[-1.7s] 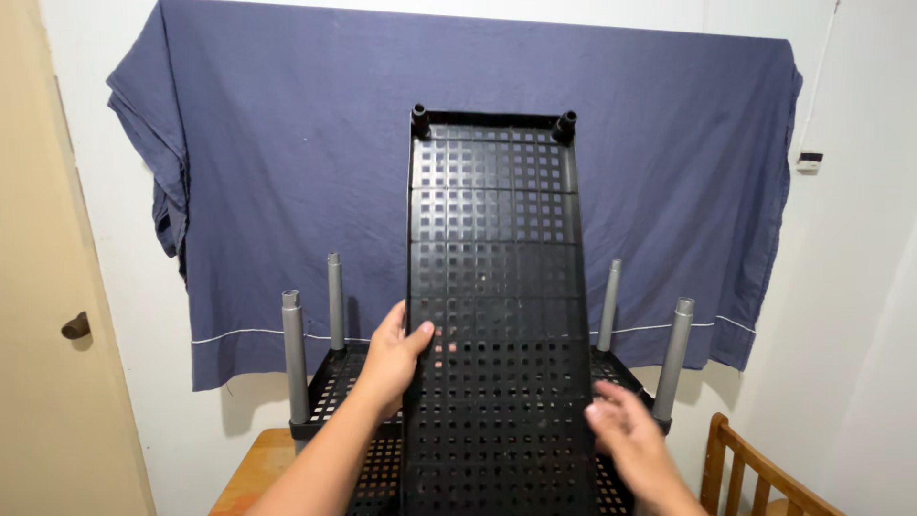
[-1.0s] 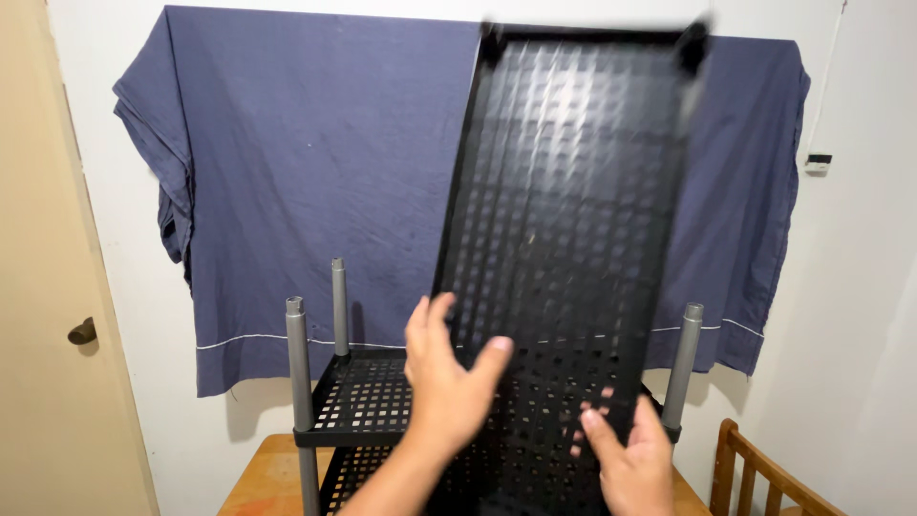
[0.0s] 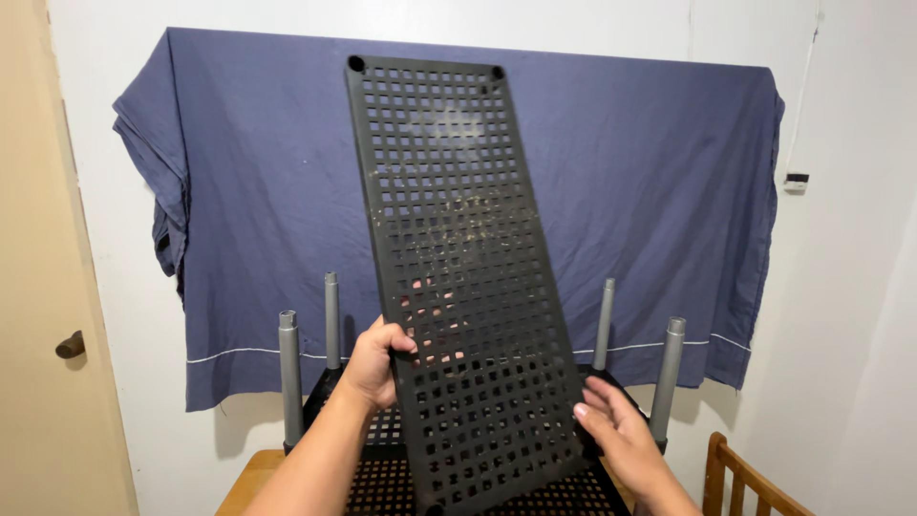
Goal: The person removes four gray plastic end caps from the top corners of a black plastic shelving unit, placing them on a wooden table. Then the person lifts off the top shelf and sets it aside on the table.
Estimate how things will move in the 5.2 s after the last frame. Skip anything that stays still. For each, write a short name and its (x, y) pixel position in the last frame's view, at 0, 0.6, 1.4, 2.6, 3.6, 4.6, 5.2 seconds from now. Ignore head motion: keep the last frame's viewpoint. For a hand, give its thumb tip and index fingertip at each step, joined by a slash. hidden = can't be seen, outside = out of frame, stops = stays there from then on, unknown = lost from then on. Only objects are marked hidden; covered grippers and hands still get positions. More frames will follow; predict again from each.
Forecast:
black perforated plastic shelf: (466, 280) (507, 238) (487, 306) (457, 368) (167, 445) outside outside
left hand: (407, 342)/(429, 304) (498, 304)/(454, 273) (410, 400)/(432, 343) (365, 453)/(372, 435) outside/(35, 513) outside outside
right hand: (582, 407)/(584, 380) (551, 389)/(556, 369) (585, 390)/(581, 374) (512, 500)/(508, 482) outside outside outside

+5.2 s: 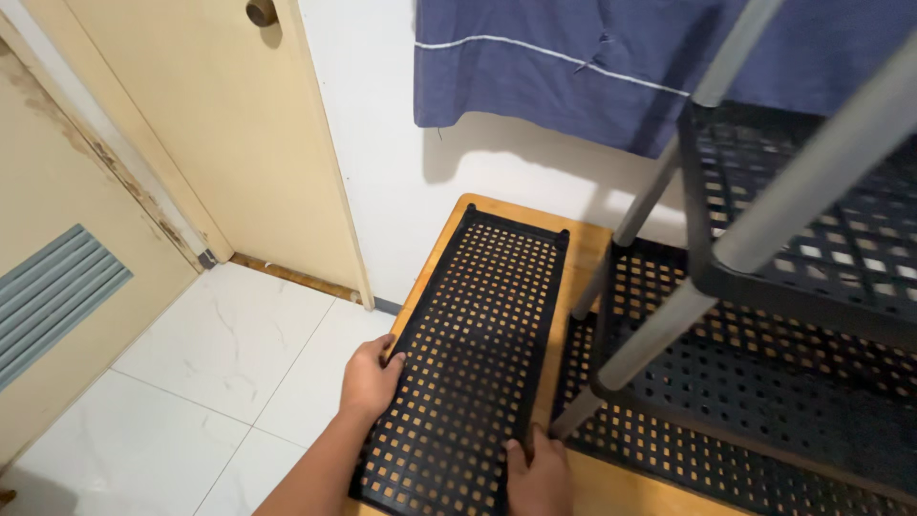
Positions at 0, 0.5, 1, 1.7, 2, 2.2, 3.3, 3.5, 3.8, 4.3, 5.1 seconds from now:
black perforated plastic shelf: (470, 358) (498, 387) outside stops
left hand: (400, 353)/(390, 335) (490, 413)/(481, 382) outside outside outside outside outside outside outside outside unknown
right hand: (516, 444)/(535, 433) (605, 452)/(613, 425) outside outside unknown

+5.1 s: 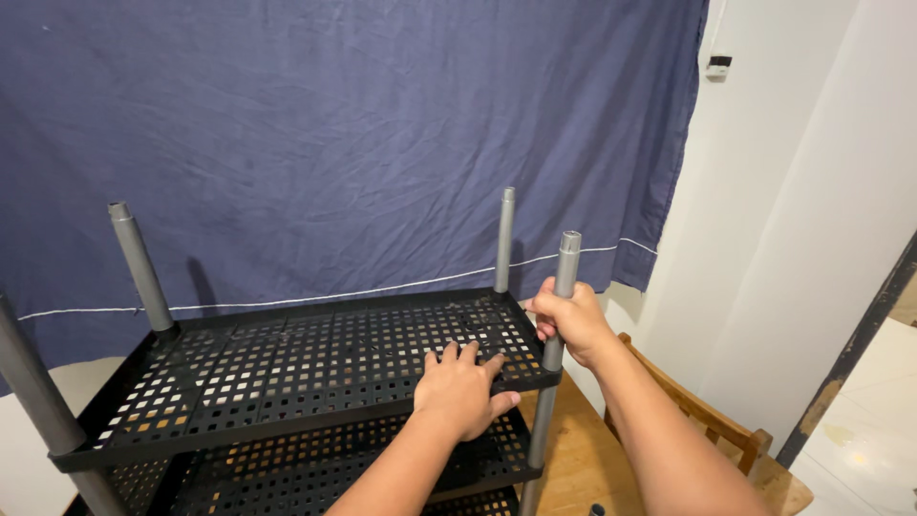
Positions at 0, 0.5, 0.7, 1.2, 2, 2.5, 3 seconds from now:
right hand: (529, 299)/(540, 302) (528, 290)/(547, 304) (530, 299)/(541, 306) (526, 306)/(548, 308) (525, 310)/(543, 310) (529, 303)/(540, 314) (530, 312)/(538, 323)

